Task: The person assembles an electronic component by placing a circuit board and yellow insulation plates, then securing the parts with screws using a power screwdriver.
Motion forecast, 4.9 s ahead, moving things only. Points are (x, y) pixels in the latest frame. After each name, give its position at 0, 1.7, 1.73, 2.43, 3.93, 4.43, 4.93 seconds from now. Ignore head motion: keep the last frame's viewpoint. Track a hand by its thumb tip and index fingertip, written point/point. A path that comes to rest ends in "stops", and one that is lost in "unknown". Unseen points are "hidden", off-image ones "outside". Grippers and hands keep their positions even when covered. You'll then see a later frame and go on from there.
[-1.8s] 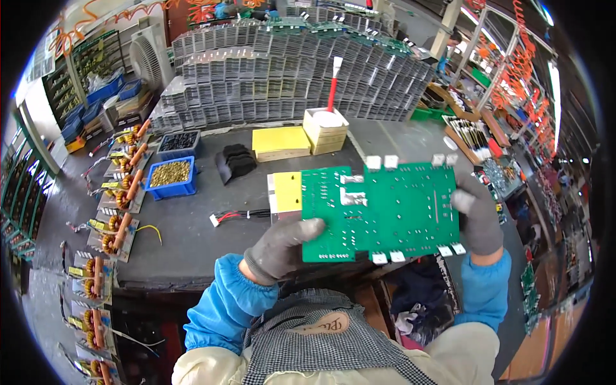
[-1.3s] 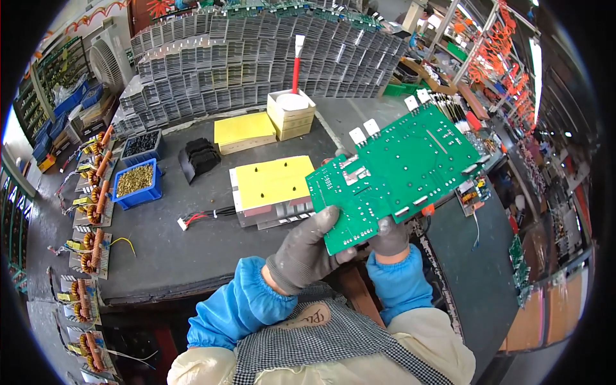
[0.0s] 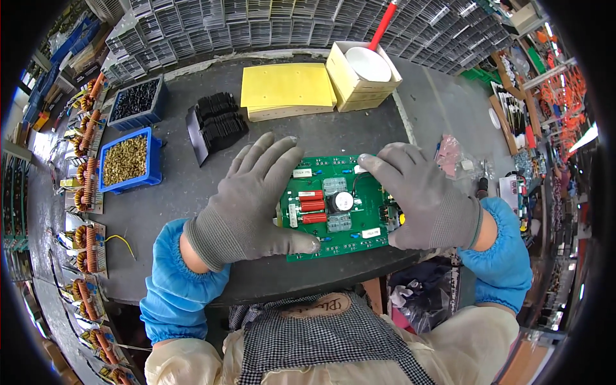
left hand: (311, 252)/(294, 149) (301, 265)/(287, 154) (301, 262)/(284, 152) (304, 259)/(287, 152) (304, 263)/(288, 155) (305, 262)/(287, 152) (298, 261)/(284, 154)
right hand: (396, 219)/(368, 159) (386, 232)/(359, 157) (386, 230)/(356, 153) (393, 231)/(362, 154) (387, 224)/(359, 158) (392, 227)/(365, 157) (391, 227)/(362, 156)

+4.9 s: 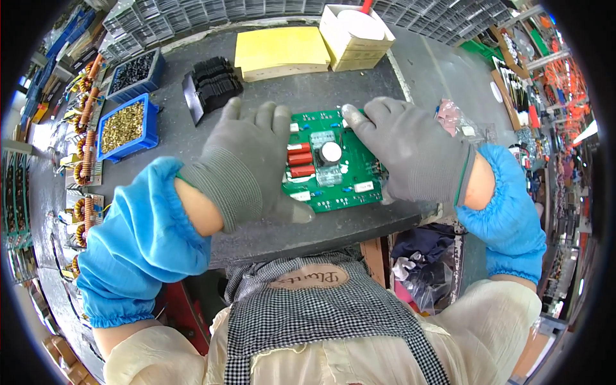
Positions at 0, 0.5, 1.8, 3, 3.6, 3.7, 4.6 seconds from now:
left hand: (291, 213)/(274, 102) (297, 213)/(274, 103) (290, 201)/(317, 103) (282, 203)/(309, 108) (296, 206)/(310, 102) (293, 206)/(298, 107) (270, 220)/(255, 118)

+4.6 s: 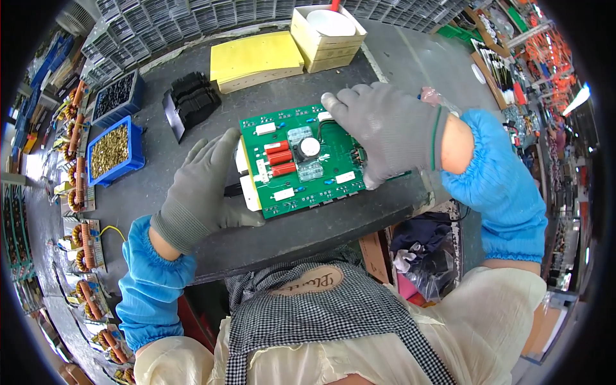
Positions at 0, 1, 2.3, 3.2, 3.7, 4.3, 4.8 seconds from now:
green circuit board: (323, 156) (329, 158) (315, 159) (316, 155) (322, 136) (317, 132) (312, 133)
left hand: (260, 228)/(234, 130) (300, 211)/(283, 108) (221, 177)/(192, 145) (271, 162)/(289, 86) (251, 175)/(295, 96) (254, 188)/(292, 97) (250, 181)/(294, 94)
right hand: (375, 171)/(337, 96) (380, 175)/(339, 103) (311, 195)/(268, 130) (306, 192)/(296, 154) (373, 200)/(380, 187) (339, 174)/(349, 174) (342, 174)/(349, 176)

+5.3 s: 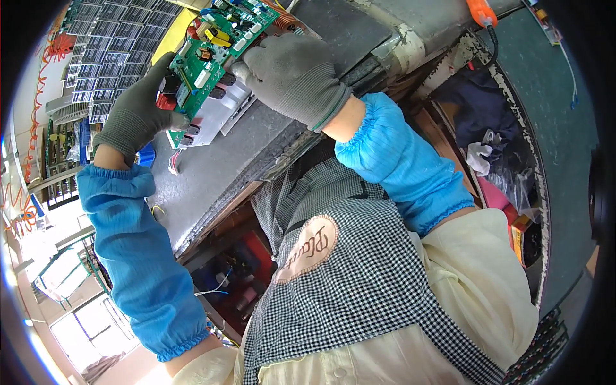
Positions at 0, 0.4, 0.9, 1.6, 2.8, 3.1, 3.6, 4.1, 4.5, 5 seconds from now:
green circuit board: (214, 60) (215, 60) (212, 69) (211, 73) (210, 77) (206, 83) (201, 61) (200, 59) (197, 61) (198, 67)
left hand: (182, 125)/(173, 53) (180, 126)/(173, 53) (179, 112)/(172, 53) (194, 120)/(174, 59) (194, 110)/(193, 73) (192, 117)/(182, 90) (209, 147)/(193, 134) (214, 124)/(202, 120) (210, 124)/(203, 123) (208, 126)/(201, 123)
right hand: (236, 71)/(258, 66) (237, 69)/(259, 65) (226, 106)/(227, 83) (238, 136)/(228, 93) (193, 111)/(131, 57) (213, 97)/(133, 62) (219, 84)/(165, 73) (222, 78)/(165, 72) (221, 82)/(167, 73) (211, 102)/(166, 67)

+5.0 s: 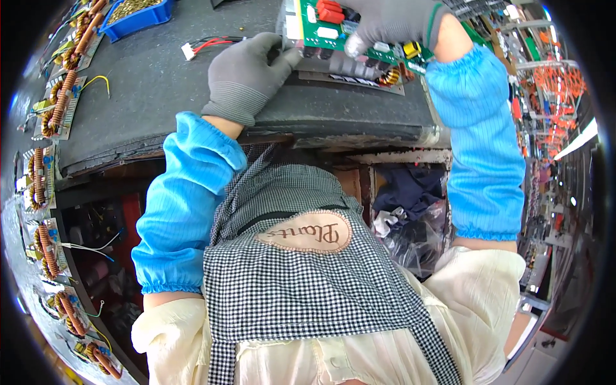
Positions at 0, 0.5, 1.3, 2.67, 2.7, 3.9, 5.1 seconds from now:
green circuit board: (371, 31) (362, 39) (349, 41) (364, 28) (364, 28) (357, 31) (352, 39)
red and black cable with white connector: (208, 44) (208, 44) (208, 44) (208, 44) (208, 44) outside outside
left hand: (296, 57)/(279, 46) (303, 72)/(270, 35) (309, 55)/(257, 42) (288, 55)/(276, 47) (288, 54)/(276, 47) outside (294, 12)/(270, 17)
right hand: (353, 57)/outside (346, 52)/outside (341, 59)/(334, 18) (353, 52)/outside (353, 51)/outside (347, 61)/outside (338, 60)/(322, 12)

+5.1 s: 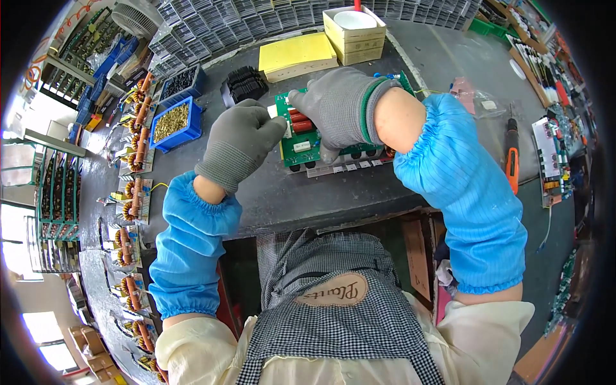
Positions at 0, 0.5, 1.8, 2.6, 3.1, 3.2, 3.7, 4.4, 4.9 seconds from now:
green circuit board: (345, 123) (338, 123) (343, 119) (342, 121) (342, 118) (347, 118) (340, 112) (341, 118) (331, 118)
red and black cable with white connector: (274, 113) (277, 108) (288, 110) (269, 125) (272, 128) stops
left hand: (279, 124)/(266, 130) (287, 126)/(273, 132) (282, 144)/(282, 131) (268, 148)/(267, 133) (272, 139)/(276, 129) (278, 140)/(277, 131) (282, 145)/(268, 134) (195, 116)/(192, 111) (176, 121)/(174, 120)
right hand: (334, 153)/(311, 104) (332, 160)/(308, 111) (322, 135)/(308, 100) (345, 160)/(299, 97) (339, 155)/(301, 92) (343, 155)/(306, 94) (347, 155)/(296, 96) (336, 159)/(308, 116) (322, 162)/(297, 118)

